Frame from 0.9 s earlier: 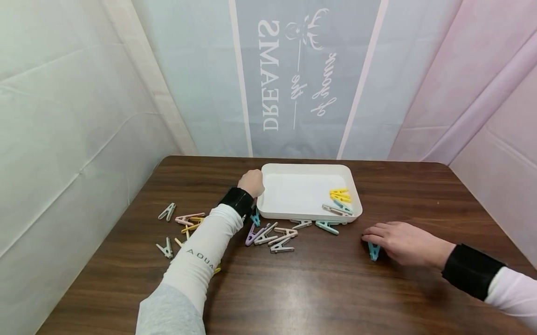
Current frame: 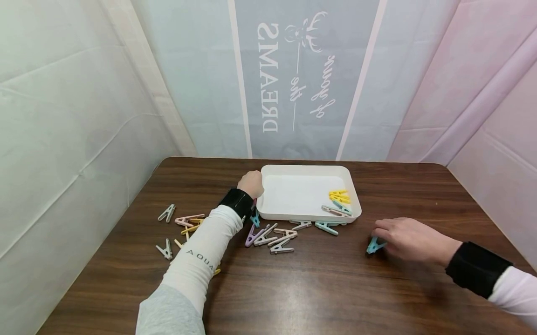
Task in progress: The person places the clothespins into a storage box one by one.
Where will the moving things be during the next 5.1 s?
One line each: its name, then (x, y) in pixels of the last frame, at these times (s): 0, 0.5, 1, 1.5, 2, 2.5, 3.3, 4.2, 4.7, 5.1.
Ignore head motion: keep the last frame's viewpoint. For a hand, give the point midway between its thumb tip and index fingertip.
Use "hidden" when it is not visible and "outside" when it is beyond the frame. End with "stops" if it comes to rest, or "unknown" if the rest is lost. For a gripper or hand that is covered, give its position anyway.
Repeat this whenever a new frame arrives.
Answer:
light blue clothespin: (374, 246) (366, 212) (341, 178) (335, 181) (335, 187) stops
right hand: (386, 244) (376, 214) (355, 182) (347, 182) (348, 184) (349, 188) (343, 209) (339, 236) stops

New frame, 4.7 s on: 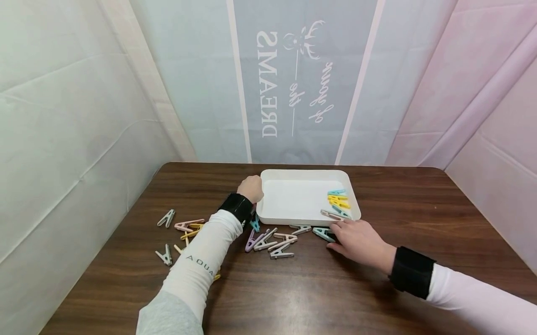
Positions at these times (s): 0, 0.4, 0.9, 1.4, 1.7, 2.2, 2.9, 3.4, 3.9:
mint green clothespin: (323, 234) (323, 233) (323, 236) (335, 183) (329, 176) (326, 182) (327, 185) stops
right hand: (338, 245) (339, 245) (339, 245) (346, 191) (341, 179) (338, 184) (341, 186) (341, 183) (343, 179)

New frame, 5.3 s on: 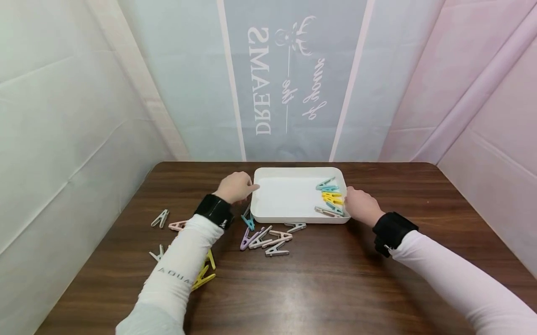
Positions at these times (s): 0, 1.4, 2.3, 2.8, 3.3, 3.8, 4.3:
gray clothespin: (160, 219) (161, 218) (165, 207) (222, 183) (265, 179) (275, 184) (273, 182)
left hand: (256, 192) (158, 224) (160, 213) (218, 186) (262, 180) (273, 180) (271, 180)

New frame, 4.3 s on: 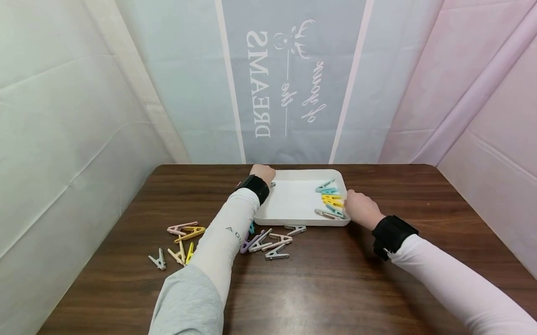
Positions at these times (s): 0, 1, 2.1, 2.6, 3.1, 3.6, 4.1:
pink clothespin: (179, 229) (179, 229) (179, 229) (186, 227) (185, 226) (186, 224) (188, 222)
left hand: (271, 183) (267, 181) (186, 225) (187, 233) (185, 233) (188, 232) (190, 230)

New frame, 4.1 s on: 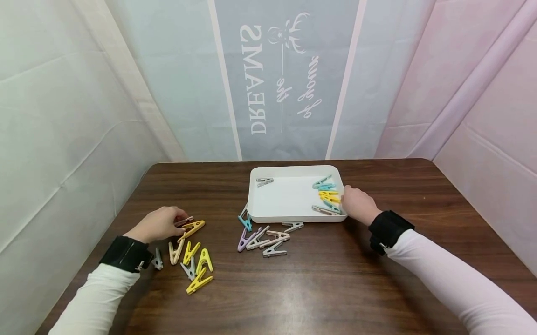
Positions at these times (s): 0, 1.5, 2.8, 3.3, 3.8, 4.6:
pink clothespin: (184, 221) (259, 183) hidden hidden hidden (266, 189)
left hand: (187, 229) (259, 187) (277, 190) (276, 188) (274, 187) (243, 182)

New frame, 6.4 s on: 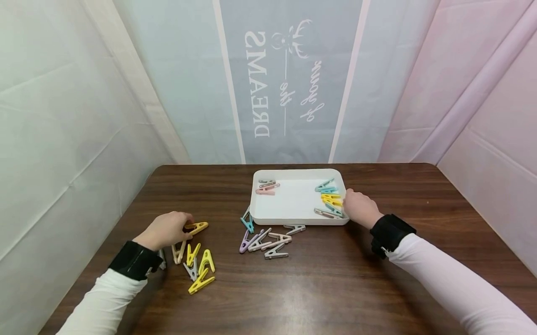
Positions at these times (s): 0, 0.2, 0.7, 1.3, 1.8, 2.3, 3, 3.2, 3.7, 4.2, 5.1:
orange clothespin: (197, 227) (200, 225) (219, 210) (267, 191) (272, 200) (271, 199) (271, 196) (272, 196) (267, 196) stops
left hand: (194, 235) (196, 232) (217, 217) (264, 195) (270, 201) (273, 198) (270, 195) (271, 195) (251, 187) (195, 206) (156, 258)

